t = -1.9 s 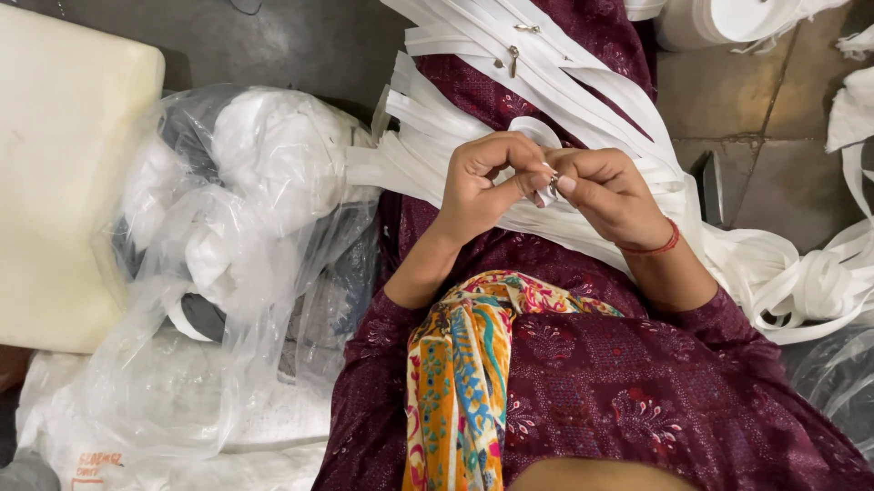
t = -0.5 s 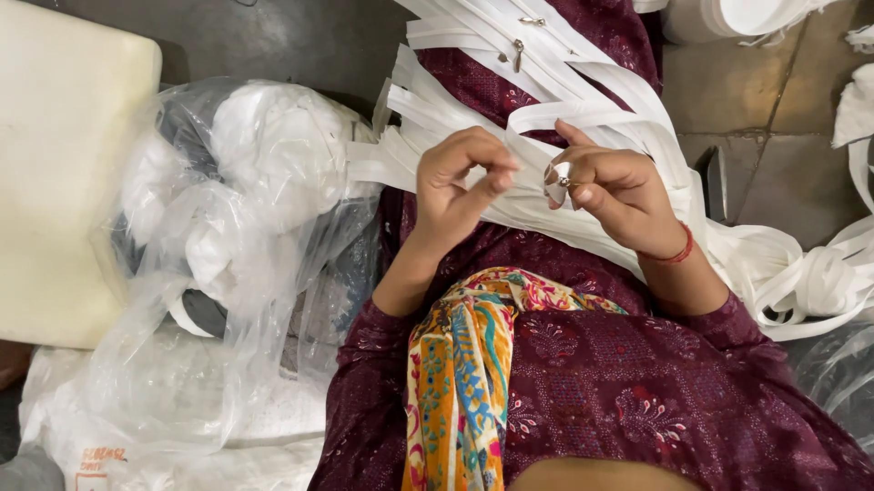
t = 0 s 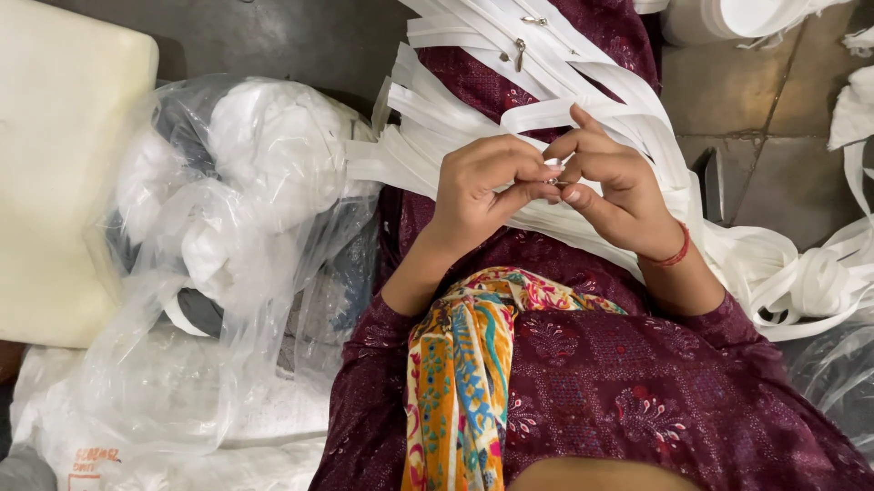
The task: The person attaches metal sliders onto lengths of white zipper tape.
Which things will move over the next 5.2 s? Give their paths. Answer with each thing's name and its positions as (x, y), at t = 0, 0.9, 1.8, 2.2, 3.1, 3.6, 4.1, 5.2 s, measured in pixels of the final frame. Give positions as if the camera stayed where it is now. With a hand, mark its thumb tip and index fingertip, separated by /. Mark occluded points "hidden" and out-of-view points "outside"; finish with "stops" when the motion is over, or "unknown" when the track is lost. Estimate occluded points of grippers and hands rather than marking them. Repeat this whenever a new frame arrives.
white zipper tape: (549, 115) (585, 124) (596, 148) (589, 125) (593, 145) (580, 120) (581, 106) (581, 113)
metal zipper slider: (560, 183) (552, 196) (560, 209) (554, 207) (553, 212) (551, 207) hidden (543, 204)
left hand: (559, 192)/(552, 171) (552, 222)/(551, 180) (559, 216)/(542, 210) (552, 236)/(563, 188) (549, 211)/(536, 205) (557, 240)/(564, 192) (560, 214)/(556, 197) (534, 203)/(517, 200)
right hand: (562, 193)/(569, 200) (565, 203)/(582, 225) (567, 214)/(588, 245) (566, 215)/(579, 232) (566, 216)/(583, 248) (566, 221)/(570, 232) (559, 213)/(553, 226) (551, 220)/(565, 226)

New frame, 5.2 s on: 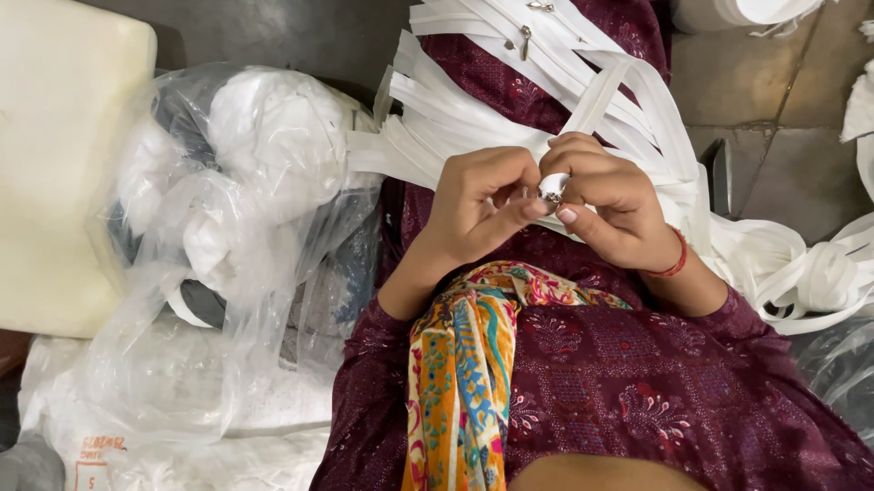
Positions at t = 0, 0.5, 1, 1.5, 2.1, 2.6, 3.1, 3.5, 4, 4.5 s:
white zipper tape: (594, 104) (597, 110) (593, 109) (517, 74) (586, 92) stops
metal zipper slider: (552, 199) (554, 203) (550, 196) (589, 108) (553, 82) stops
white zipper tape: hidden hidden hidden hidden hidden hidden hidden (539, 145) (547, 144) (579, 121)
left hand: (543, 198)/(524, 194) (545, 185)/(537, 204) (538, 180)/(516, 196) (297, 3)/(317, 37) (570, 481)/(765, 481) (567, 467)/outside (568, 394)/(623, 416) (496, 141)/(509, 139) (504, 121)/(545, 113) (570, 147)/(583, 123)
right hand: (559, 216)/(573, 221) (560, 213)/(579, 233) (557, 209)/(574, 228) (590, 124)/(600, 136) (536, 177)/(541, 143) (537, 188)/(544, 156) (566, 174)/(549, 163) (585, 183)/(576, 187) (579, 166)/(585, 143) (592, 141)/(612, 138)

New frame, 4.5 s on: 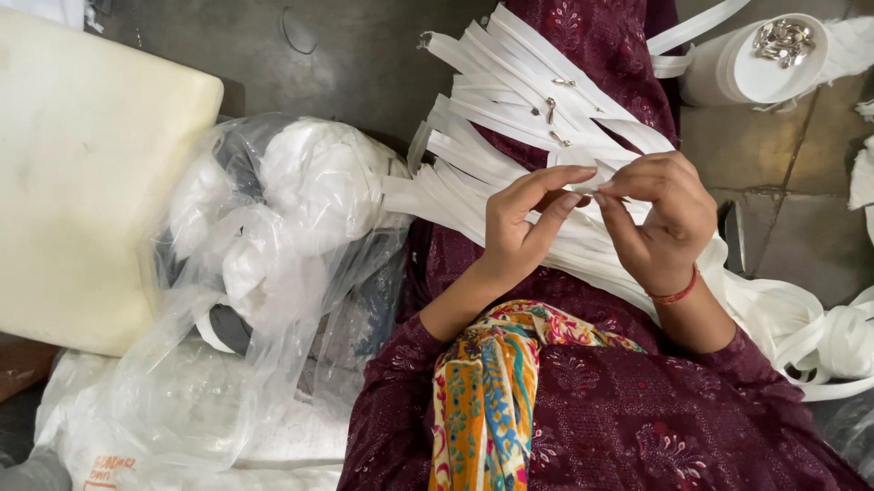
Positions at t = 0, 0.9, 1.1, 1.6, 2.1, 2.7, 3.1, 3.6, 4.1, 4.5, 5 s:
white zipper tape: (584, 172) (506, 168) (522, 155) (567, 164) (594, 181) (597, 215) (598, 213) (578, 181) (576, 169) (571, 166) (571, 162)
metal zipper slider: hidden hidden hidden hidden (658, 148) (599, 203) (598, 199) (596, 194) (610, 178) (592, 192) (584, 188)
left hand: (576, 194)/(588, 174) (443, 159)/(444, 149) (491, 173)/(495, 167) (585, 208)/(583, 198) (604, 218)/(605, 206) (602, 228)/(606, 212) (597, 222)/(600, 200) (584, 203)/(576, 195) stops
right hand: (596, 190)/(614, 188) (640, 154)/(646, 143) (761, 88)/(764, 81) (765, 77)/(770, 65) (663, 152)/(666, 140) (604, 198)/(607, 186) (609, 218)/(590, 194) (603, 194)/(604, 183) (611, 184)/(621, 168) (599, 196)/(599, 186) (595, 194)/(591, 182)

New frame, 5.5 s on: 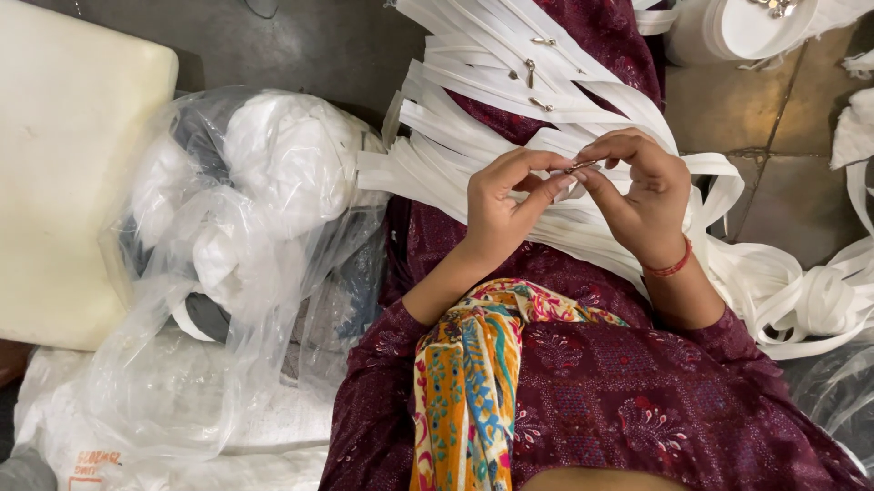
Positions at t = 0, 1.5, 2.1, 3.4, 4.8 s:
white zipper tape: (554, 142) (553, 139) (554, 138) (557, 139) (600, 263)
metal zipper slider: (575, 168) (561, 170) (562, 170) (569, 180) (610, 273)
left hand: (569, 180)/(567, 161) (559, 173)/(564, 161) (557, 175)/(565, 161) (569, 186)/(567, 172) (603, 276)/(604, 267)
right hand: (578, 172)/(590, 156) (570, 183)/(578, 177) (569, 185)/(578, 179) (571, 183)/(581, 179) (606, 284)/(620, 278)

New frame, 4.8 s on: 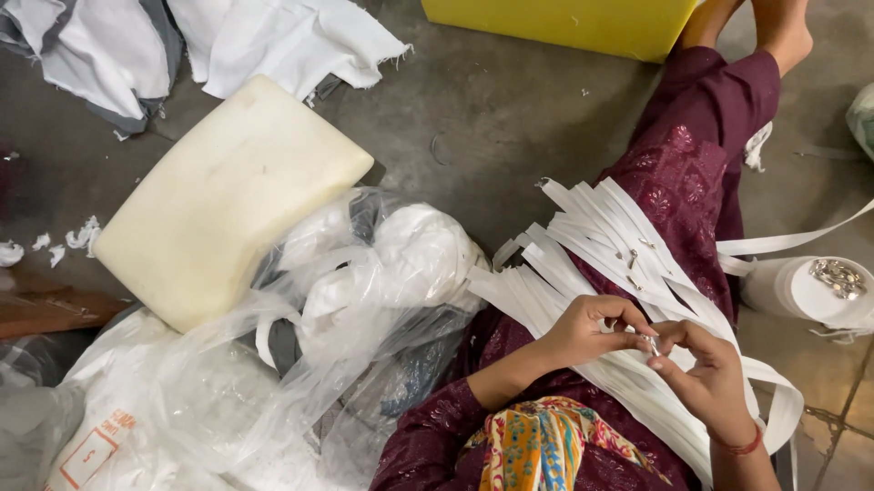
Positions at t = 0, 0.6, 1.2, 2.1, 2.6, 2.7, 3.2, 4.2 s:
white zipper tape: (642, 336) (617, 285) (595, 262) (663, 170) (663, 170) (663, 170) (661, 173) (589, 186)
metal zipper slider: (653, 346) (619, 276) (598, 272) hidden hidden hidden hidden hidden
white zipper tape: hidden hidden hidden (542, 235) (536, 211) (528, 211) (520, 226) (494, 181)
left hand: (646, 349)/(647, 340) (610, 284)/(606, 277) (590, 279)/(584, 273) (509, 233)/(518, 227) (555, 238)/(563, 229) (554, 227)/(563, 221) (526, 221)/(553, 229) (475, 156)/(508, 143)
right hand: (648, 358)/(663, 353) (629, 281)/(624, 291) (607, 272)/(604, 282) (558, 256)/(571, 237) (576, 257)/(582, 257) (571, 264)/(581, 250) (690, 174)/(693, 169) (627, 212)/(631, 222)

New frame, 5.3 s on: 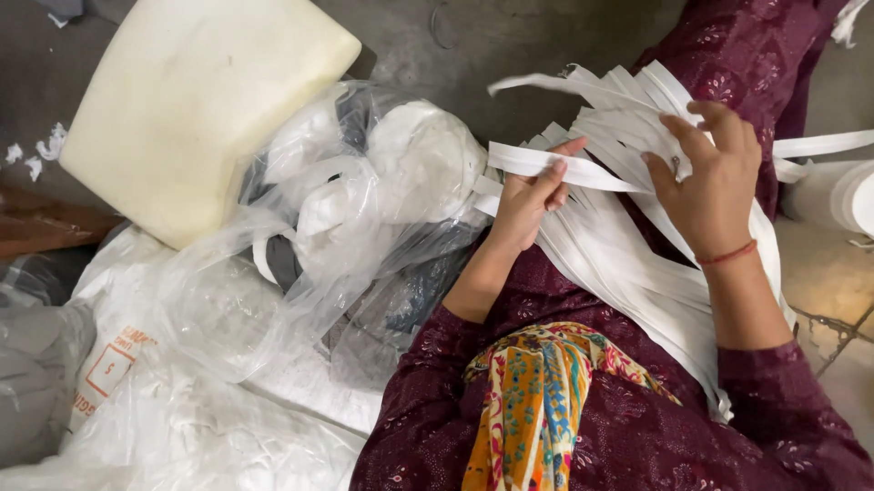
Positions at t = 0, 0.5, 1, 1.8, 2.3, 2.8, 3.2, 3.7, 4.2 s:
white zipper tape: (574, 169) (634, 189) (643, 199) (678, 248) (687, 248) (676, 252) (673, 252) (672, 248) (668, 242)
left hand: (560, 161)/(581, 147) (601, 173)/(635, 183) (641, 195)/(659, 186) (674, 248)/(676, 247) (686, 271)/(686, 254) (674, 271)/(671, 259) (674, 272)/(672, 260) (674, 269)/(669, 260) (668, 261)/(660, 252)
right hand: (657, 160)/(667, 128) (695, 261)/(699, 248) (682, 256)/(695, 241) (683, 250)/(695, 251) (737, 235)/(737, 239) outside/(873, 249) (868, 213)/(868, 217) (870, 215)/outside outside

